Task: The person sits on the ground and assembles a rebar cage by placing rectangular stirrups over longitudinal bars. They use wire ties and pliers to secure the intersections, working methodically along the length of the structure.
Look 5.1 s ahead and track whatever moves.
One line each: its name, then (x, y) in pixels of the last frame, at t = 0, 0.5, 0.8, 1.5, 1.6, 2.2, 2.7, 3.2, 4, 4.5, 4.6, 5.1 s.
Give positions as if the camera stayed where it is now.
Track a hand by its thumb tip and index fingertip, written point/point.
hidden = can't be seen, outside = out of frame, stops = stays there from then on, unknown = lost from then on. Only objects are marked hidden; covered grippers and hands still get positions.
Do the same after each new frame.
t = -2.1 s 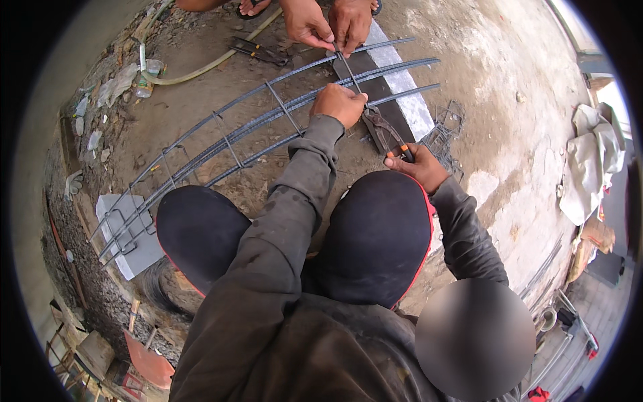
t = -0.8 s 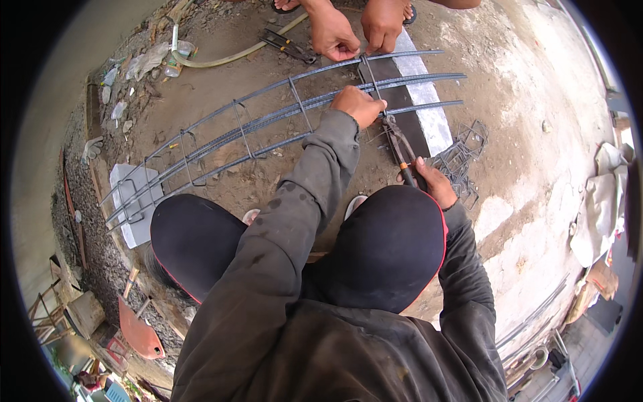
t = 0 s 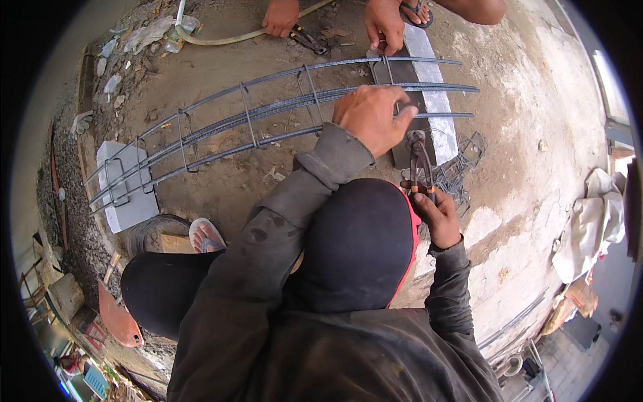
orange-and-black-handled pliers: (420, 169) (403, 240) (388, 232) (361, 217) stops
thin tie wire: hidden hidden (424, 194) (390, 233) (403, 211) (385, 207) (354, 191) (323, 158) (319, 136) (321, 131) stops
left hand: (413, 115)/(402, 104) (440, 151)/(435, 145) (423, 157)/(417, 163) (375, 234)/(376, 224) (386, 209)/(386, 201) (384, 207)/(373, 198) (333, 130)/(327, 107) (329, 133)/(328, 108) (325, 126)/(301, 124) (327, 129)/(304, 127) (326, 128)/(306, 124) (327, 128)/(315, 125)
right hand: (422, 193)/(408, 186) (410, 269)/(424, 238) (393, 256)/(403, 250) (450, 201)/(451, 191) (429, 201)/(423, 192) (397, 212)/(390, 211) (364, 194)/(354, 195) (331, 161)/(323, 161) (325, 141)/(320, 138) (322, 130)/(318, 130) stops

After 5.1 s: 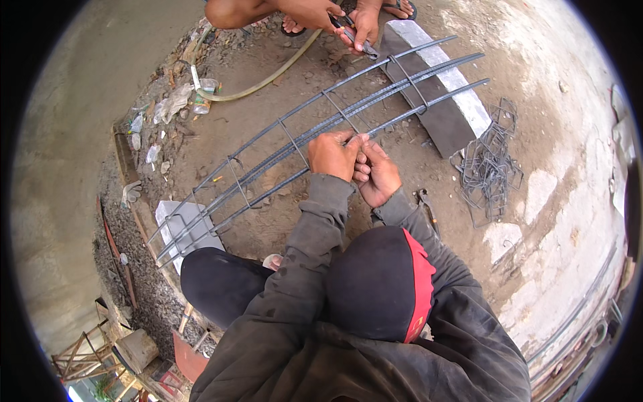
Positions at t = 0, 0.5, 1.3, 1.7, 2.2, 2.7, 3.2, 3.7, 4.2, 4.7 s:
thin tie wire: (363, 141) (372, 129) (367, 118) (379, 132) (378, 148) (366, 138) (369, 139) (375, 141) (379, 161) (382, 169)
right hand: (366, 144)/(363, 144) (383, 131)/(385, 128) (380, 104)/(382, 106) (396, 159)/(390, 137) (385, 166)/(384, 159) (365, 132)/(379, 151) (371, 140)/(366, 152) (380, 131)/(384, 144) (411, 181)/(421, 182) (427, 224)/(439, 219)

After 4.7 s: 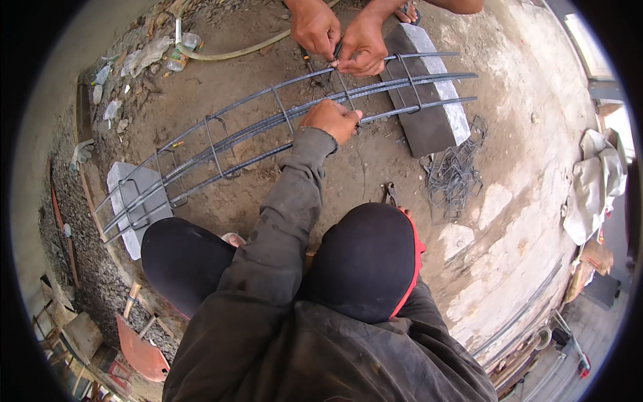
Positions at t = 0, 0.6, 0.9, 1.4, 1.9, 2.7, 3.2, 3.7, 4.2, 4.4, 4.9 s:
orange-and-black-handled pliers: (390, 197) (404, 162) (394, 145) (391, 146) (389, 145) (387, 159) (373, 157) (391, 151) (386, 164) (392, 145) (383, 157)
thin tie wire: (362, 157) (364, 159) (366, 147) (367, 125) (363, 125) (365, 129) hidden hidden hidden hidden hidden
right hand: (384, 217)/(396, 214) (410, 192)/(408, 180) (411, 170)/(410, 150) (408, 175)/(409, 169) (403, 176)/(407, 159) (389, 172)/(387, 176) (372, 180)/(386, 171) (397, 173)/(412, 155) (385, 178)/(393, 181) (410, 160)/(423, 140) (385, 182)/(398, 170)

